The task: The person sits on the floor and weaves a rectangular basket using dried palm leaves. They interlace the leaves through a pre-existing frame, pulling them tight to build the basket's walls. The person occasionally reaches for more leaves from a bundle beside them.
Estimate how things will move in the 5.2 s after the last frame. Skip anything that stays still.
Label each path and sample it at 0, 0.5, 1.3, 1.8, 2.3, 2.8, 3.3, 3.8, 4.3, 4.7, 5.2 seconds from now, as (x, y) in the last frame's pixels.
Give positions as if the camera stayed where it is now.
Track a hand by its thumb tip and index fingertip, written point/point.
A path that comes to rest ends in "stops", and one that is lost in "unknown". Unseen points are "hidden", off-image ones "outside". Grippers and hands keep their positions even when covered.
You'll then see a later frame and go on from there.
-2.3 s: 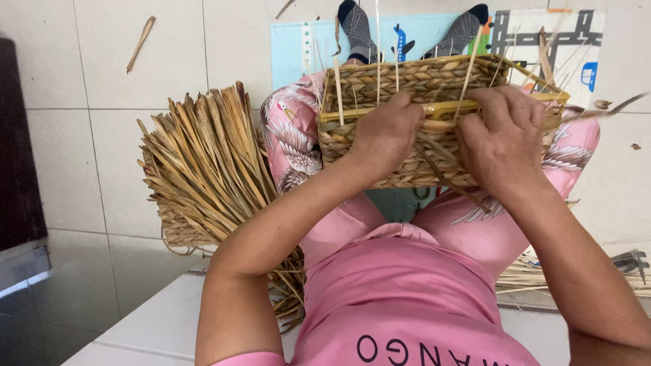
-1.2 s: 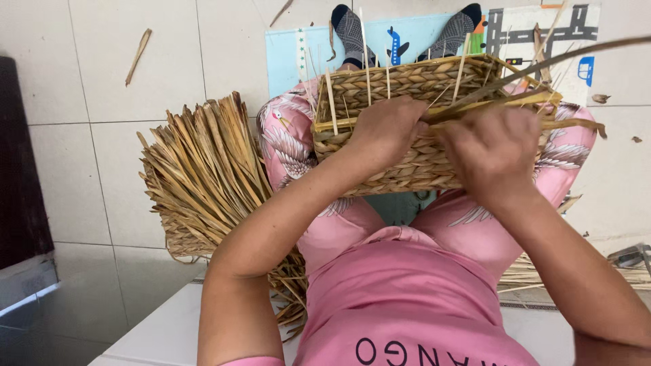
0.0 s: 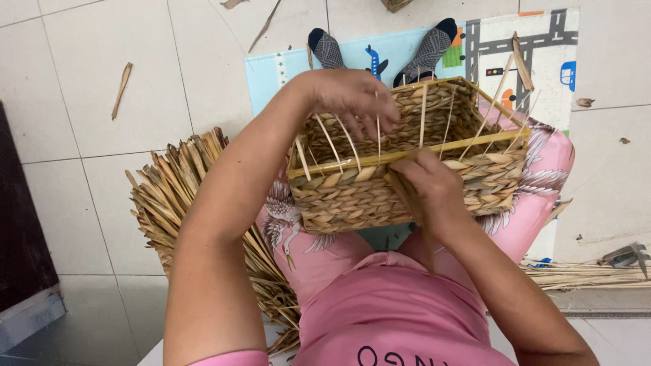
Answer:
rectangular woven basket: (407, 158) (409, 151) (412, 154) (412, 155) (410, 155) (410, 154) (415, 155) (425, 150) (409, 154) (413, 156) (420, 150)
long tan palm leaf strip: (415, 208) (405, 173) (438, 196) (449, 204) (448, 204) (448, 206) (491, 220) (548, 248) (471, 320) stops
dark brown palm leaf strip: (399, 188) (398, 191) (397, 194) (388, 194) (381, 177) (419, 68) hidden hidden hidden hidden (468, 139)
left hand: (392, 113)/(391, 124) (385, 157)/(388, 159) (385, 145)/(394, 152) (381, 143)/(389, 152) (382, 134)/(382, 137) (403, 120)/(382, 135) (432, 132)/(422, 141) (356, 116)/(351, 93) (374, 184)/(370, 170) (384, 186)/(378, 166) (322, 170)/(288, 147)
right hand: (391, 176)/(393, 163) (390, 173)/(393, 159) (431, 201)/(435, 184) (432, 205)/(433, 190) (432, 206)/(432, 191) (432, 209)/(432, 195) (444, 190)/(448, 174) (422, 174)/(432, 163) (386, 172)/(390, 151) (383, 201)/(380, 192) (495, 151)/(504, 148)

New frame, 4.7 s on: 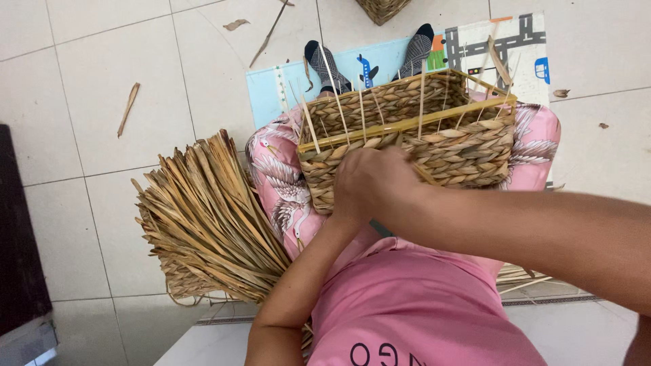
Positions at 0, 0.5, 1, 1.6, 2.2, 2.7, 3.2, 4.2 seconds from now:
long tan palm leaf strip: (427, 177) (427, 177) (427, 177) (454, 233) (533, 124) (477, 179) (476, 143) (546, 151)
dark brown palm leaf strip: hidden (458, 129) (430, 152) (460, 156) (422, 160) (441, 170) (460, 179) (487, 117)
left hand: (382, 173)/(376, 154) (324, 159)/(291, 140) (317, 162)/(280, 147) (404, 136)/(408, 131) (407, 134)/(405, 127) (401, 136)/(404, 124) (410, 134)/(404, 133) (430, 138)/(426, 131)
right hand: (382, 187)/(378, 180) (482, 137)/(490, 134) (458, 165)/(464, 163) (488, 163)/(502, 148) (437, 139)/(439, 136) (427, 161)/(420, 149) (463, 151)/(475, 148) (457, 134)/(451, 115)

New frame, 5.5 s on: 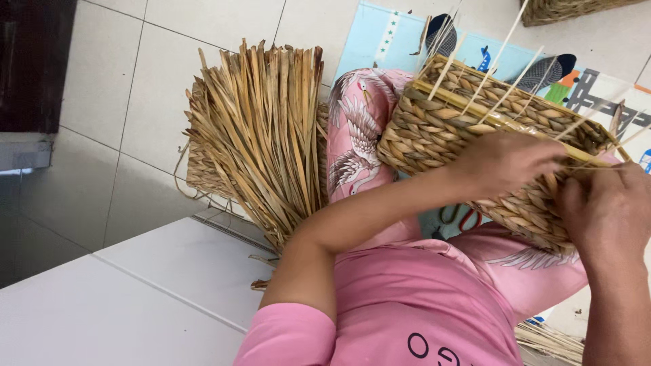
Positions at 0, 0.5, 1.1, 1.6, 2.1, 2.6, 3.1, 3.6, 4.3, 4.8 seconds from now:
rectangular woven basket: (498, 153) (503, 152) (502, 151) (524, 153) (525, 155) (525, 155) (525, 155) (525, 155) (525, 156) (534, 155)
long tan palm leaf strip: hidden (547, 182) (550, 180) (561, 191) (598, 231) (598, 231) (598, 231) hidden hidden (588, 209)
wide pale palm leaf strip: hidden hidden (282, 98) (282, 53) (378, 170) (487, 199) (606, 210) (573, 214) outside outside
left hand: (545, 161)/(551, 147) (307, 135)/(299, 134) (288, 124)/(288, 130) (296, 98)/(294, 96) (481, 225)/(491, 219) (403, 142)/(405, 137) (478, 167)/(481, 159) (543, 205)/(544, 196) (531, 181)/(541, 181) (559, 169)/(581, 157)
right hand: (580, 190)/(587, 193) (569, 198)/(578, 202) (536, 200)/(546, 204) (514, 213)/(520, 209) (537, 234)/(518, 198) (583, 266)/(586, 255) (593, 261)/(616, 240) (555, 221)/(568, 206) (545, 175)/(556, 174) (568, 203)/(585, 201)

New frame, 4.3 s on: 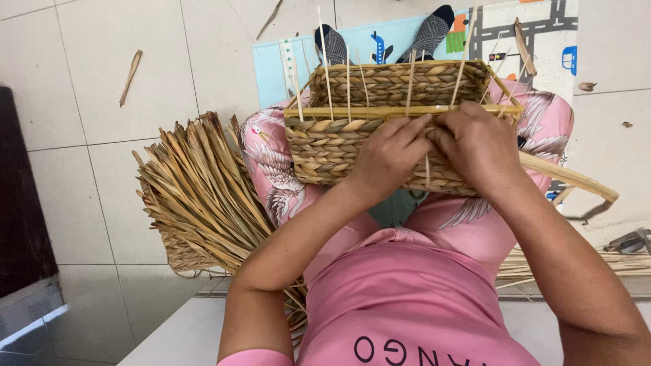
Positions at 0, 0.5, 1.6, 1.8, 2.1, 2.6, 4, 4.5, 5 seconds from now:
long tan palm leaf strip: hidden (453, 158) (553, 123) (571, 113) (599, 171) (605, 133) (478, 163) (494, 171) (650, 118)
wide pale palm leaf strip: (549, 170) (558, 162) (468, 160) (492, 184) (495, 180) (596, 154) (583, 168) (513, 134) (512, 149)
left hand: (418, 147)/(424, 143) (434, 126)/(441, 109) (446, 130)/(447, 126) (438, 134)/(443, 129) (449, 126)/(448, 122) (458, 137)/(459, 126) (461, 134)/(461, 131) (478, 137)/(480, 131) (475, 127)/(473, 123)
right hand: (432, 134)/(442, 128) (454, 152)/(464, 145) (471, 152)/(466, 147) (496, 137)/(507, 131) (500, 146)/(509, 143) (497, 132)/(504, 129) (490, 139)/(498, 129) (507, 146)/(516, 141) (517, 124)/(520, 124)

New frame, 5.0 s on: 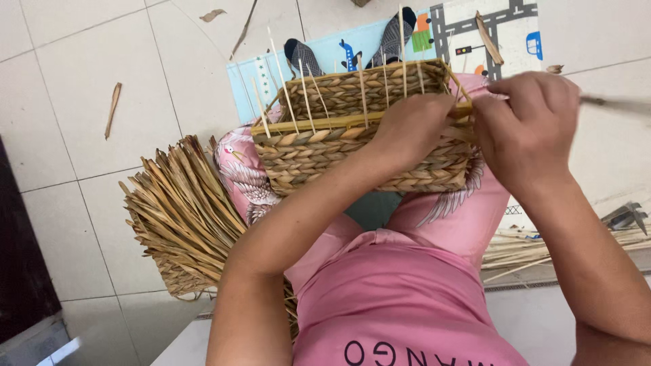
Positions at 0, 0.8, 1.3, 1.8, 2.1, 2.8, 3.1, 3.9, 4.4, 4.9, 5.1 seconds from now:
long tan palm leaf strip: (595, 101) (565, 101) (541, 124) hidden hidden hidden hidden hidden (500, 198) (491, 194) (495, 194)
wide pale palm leaf strip: (485, 140) (489, 161) (482, 153) (524, 112) (540, 107) (507, 171) (522, 161) (543, 235) (552, 217) (548, 216) (477, 159)
left hand: (447, 122)/(444, 117) (448, 126)/(450, 121) (457, 117)/(461, 107) (467, 122)/(460, 115) (465, 119)/(461, 112) (455, 116)/(459, 96) (445, 113)/(448, 100) (442, 111)/(445, 103) (454, 119)/(452, 112) (453, 121)/(459, 105) (452, 122)/(458, 105)
right hand: (482, 116)/(483, 116) (488, 125)/(494, 116) (472, 157)/(489, 129) (486, 125)/(498, 123) (468, 154)/(478, 153) (463, 129)/(470, 126) (458, 126)/(470, 123) (463, 131)/(463, 120) (472, 120)/(475, 115) (481, 118)/(482, 112) (490, 104)/(491, 103)

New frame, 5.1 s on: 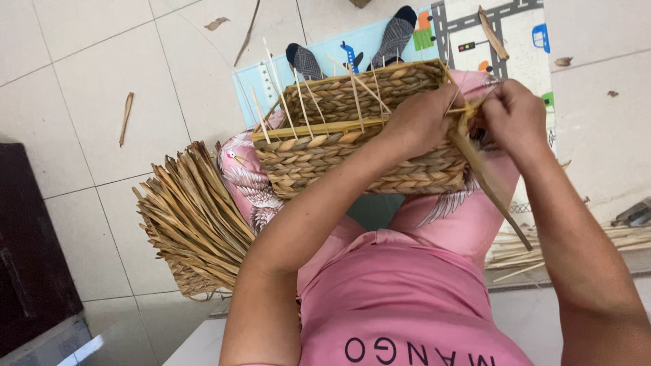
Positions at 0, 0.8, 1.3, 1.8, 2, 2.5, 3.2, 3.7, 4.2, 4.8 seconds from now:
rectangular woven basket: (361, 130) (362, 130) (363, 130) (361, 131) (366, 131) (367, 128) (364, 131) (384, 156) (366, 153) (355, 152)
long tan palm leaf strip: (495, 193) (490, 194) (489, 192) (489, 195) (484, 190) (485, 192) (508, 116) (395, 151) (380, 143) (347, 159)
wide pale palm leaf strip: (478, 158) (454, 131) (531, 105) (566, 88) (558, 105) (577, 146) (543, 138) (389, 188) (367, 200) (352, 198)
left hand: (450, 121)/(456, 104) (452, 123)/(457, 104) (455, 120)/(458, 105) (451, 123)/(461, 102) (453, 121)/(459, 96) (493, 123)/(496, 114) (473, 120)/(475, 115) (320, 170)/(323, 166) (314, 183)/(315, 173) (323, 178)/(320, 178)
right hand: (489, 102)/(490, 101) (507, 97)/(510, 93) (576, 80)/(573, 82) (523, 102)/(509, 102) (480, 117)/(482, 114) (491, 129)/(491, 127) (512, 113)/(511, 112) (451, 134)/(458, 117) (405, 179)/(408, 160) (358, 171)/(352, 159)

